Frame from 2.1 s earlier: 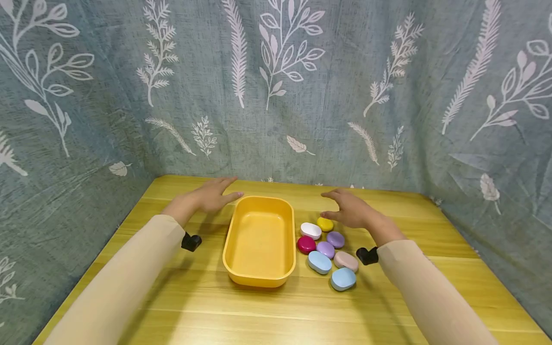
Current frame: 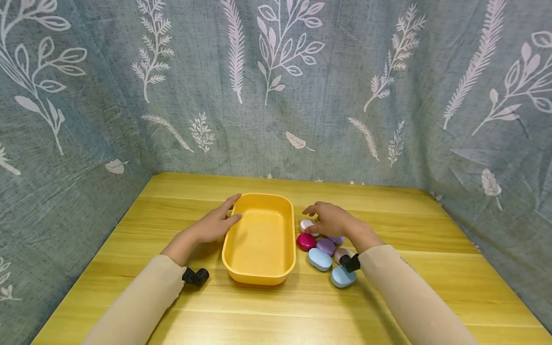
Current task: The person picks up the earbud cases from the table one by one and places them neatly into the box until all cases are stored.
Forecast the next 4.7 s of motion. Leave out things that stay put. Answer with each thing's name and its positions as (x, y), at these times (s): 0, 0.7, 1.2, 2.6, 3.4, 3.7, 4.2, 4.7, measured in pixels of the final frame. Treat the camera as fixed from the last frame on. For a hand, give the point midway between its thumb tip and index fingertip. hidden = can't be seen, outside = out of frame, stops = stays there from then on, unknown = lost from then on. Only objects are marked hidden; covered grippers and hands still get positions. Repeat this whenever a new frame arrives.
white earbud case: (310, 227) (310, 227) (308, 225) (309, 216) (306, 210) (305, 208) (298, 211) (294, 214)
right hand: (309, 220) (307, 223) (306, 222) (308, 212) (306, 206) (303, 205) (297, 208) (293, 212)

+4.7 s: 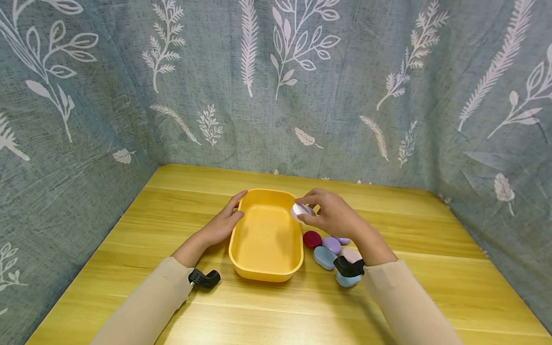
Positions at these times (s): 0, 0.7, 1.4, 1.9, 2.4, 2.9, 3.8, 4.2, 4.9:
white earbud case: (303, 212) (294, 219) (289, 226) (285, 230) (285, 233) (286, 236) (283, 246) (282, 250) (280, 257)
right hand: (302, 210) (294, 217) (288, 222) (285, 226) (284, 229) (285, 232) (283, 241) (281, 245) (278, 251)

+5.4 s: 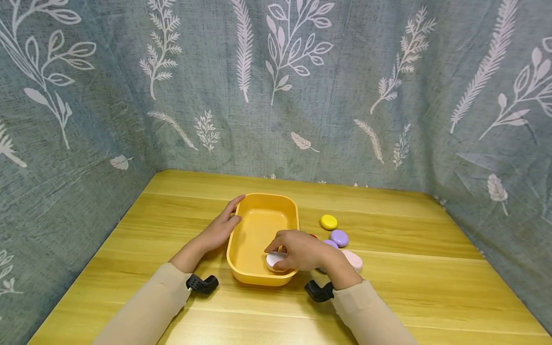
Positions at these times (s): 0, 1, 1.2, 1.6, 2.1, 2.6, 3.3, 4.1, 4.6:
right hand: (276, 257) (276, 253) (277, 250) (282, 242) (287, 228) (294, 222) (306, 218) (308, 227) (308, 231)

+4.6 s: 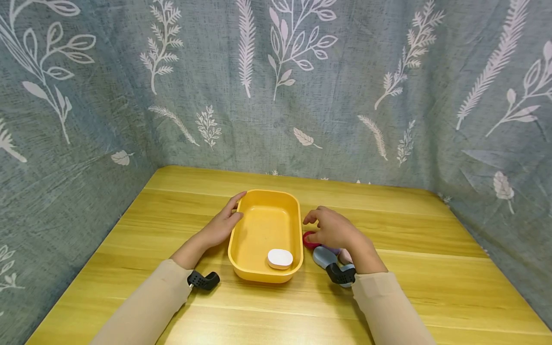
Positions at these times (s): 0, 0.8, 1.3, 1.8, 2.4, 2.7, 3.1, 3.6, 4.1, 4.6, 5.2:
round magenta earbud case: (311, 240) (310, 238) (310, 238) (310, 232) (311, 226) (311, 224) (311, 221) (310, 216) (307, 216) (303, 216) (300, 218)
right hand: (310, 229) (309, 237) (308, 238) (309, 231) (309, 225) (310, 223) (311, 219) (309, 213) (306, 214) (303, 215) (299, 216)

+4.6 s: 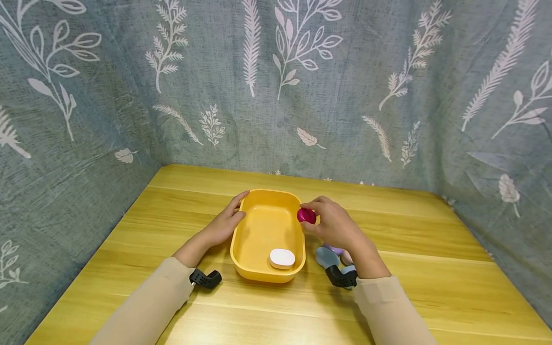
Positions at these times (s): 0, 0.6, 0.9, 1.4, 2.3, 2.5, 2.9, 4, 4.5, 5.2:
round magenta earbud case: (306, 217) (303, 218) (299, 219) (295, 223) (288, 229) (287, 230) (286, 231) (285, 235) stops
right hand: (306, 215) (302, 216) (299, 218) (294, 221) (288, 227) (288, 228) (286, 230) (285, 232) (286, 236) (287, 237)

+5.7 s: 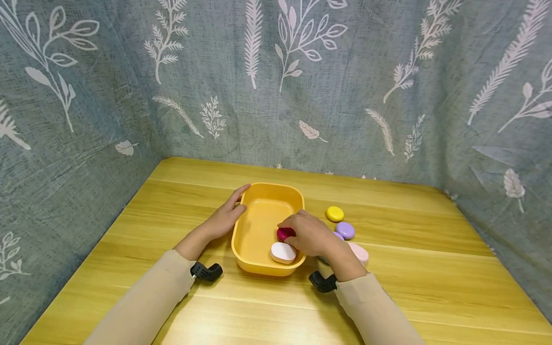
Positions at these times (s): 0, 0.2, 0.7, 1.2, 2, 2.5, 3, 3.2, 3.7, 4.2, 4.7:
right hand: (287, 232) (288, 233) (289, 235) (289, 235) (288, 232) (288, 229) (289, 222) (291, 218) (296, 213) (300, 210) (304, 207)

